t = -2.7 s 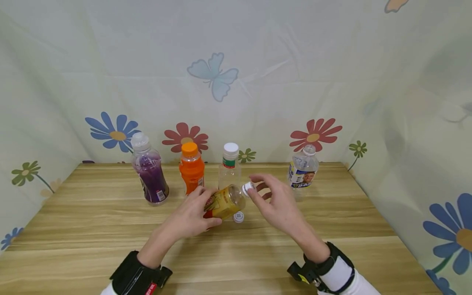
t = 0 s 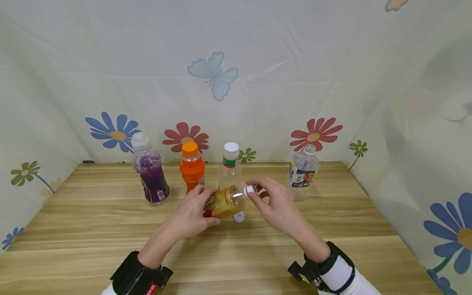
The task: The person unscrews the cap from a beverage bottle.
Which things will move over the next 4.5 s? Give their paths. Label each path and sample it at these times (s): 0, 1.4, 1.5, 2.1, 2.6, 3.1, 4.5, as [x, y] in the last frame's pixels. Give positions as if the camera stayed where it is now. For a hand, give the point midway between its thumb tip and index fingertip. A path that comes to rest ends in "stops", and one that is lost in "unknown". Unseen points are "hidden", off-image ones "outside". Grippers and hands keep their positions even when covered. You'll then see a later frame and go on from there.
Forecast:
bottle with yellow and red label: [220, 203] [218, 196] [218, 196] [218, 196] [219, 196] [222, 196] [248, 192]
white bottle cap: [249, 191] [257, 205] [256, 209] [256, 217] [250, 216] stops
left hand: [224, 204] [221, 198] [221, 198] [221, 198] [221, 198] [224, 198] [219, 187]
right hand: [250, 188] [257, 204] [257, 207] [257, 216] [255, 215] [247, 205] [255, 185]

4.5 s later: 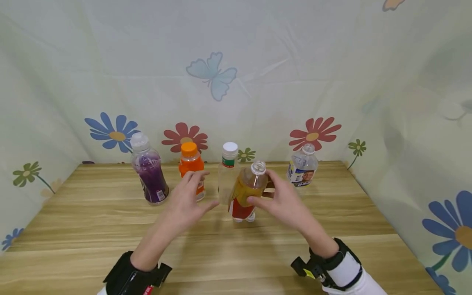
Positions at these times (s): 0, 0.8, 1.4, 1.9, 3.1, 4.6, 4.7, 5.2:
bottle with yellow and red label: [247, 192] [264, 180] [261, 179] [260, 176] [260, 168] stops
orange drink bottle: [192, 170] [192, 170] [192, 173] [193, 173] [198, 191] [222, 198] stops
orange bottle cap: [189, 148] [189, 148] [189, 149] [190, 149] [203, 162] [248, 184] stops
left hand: [219, 186] [193, 160] [194, 158] [198, 162] [208, 178] [233, 193] [232, 193] [231, 197]
right hand: [255, 184] [271, 174] [268, 172] [269, 167] [259, 170] [248, 183] stops

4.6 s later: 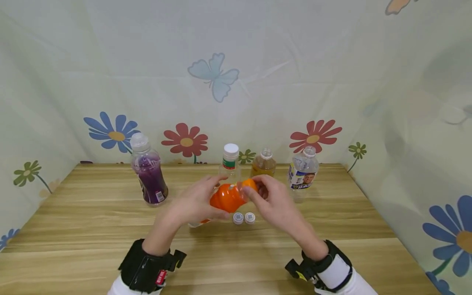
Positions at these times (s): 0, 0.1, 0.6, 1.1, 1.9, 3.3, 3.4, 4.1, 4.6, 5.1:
orange bottle cap: [249, 186] [251, 185] [252, 186] [254, 188] [252, 188] [257, 194] [257, 194] hidden hidden hidden
left hand: [233, 195] [232, 195] [232, 199] [230, 201] [229, 199] [235, 204] [234, 204] [233, 204] stops
right hand: [249, 185] [250, 184] [252, 184] [253, 185] [253, 186] [266, 190] [266, 190] [263, 189] [260, 190] [258, 188]

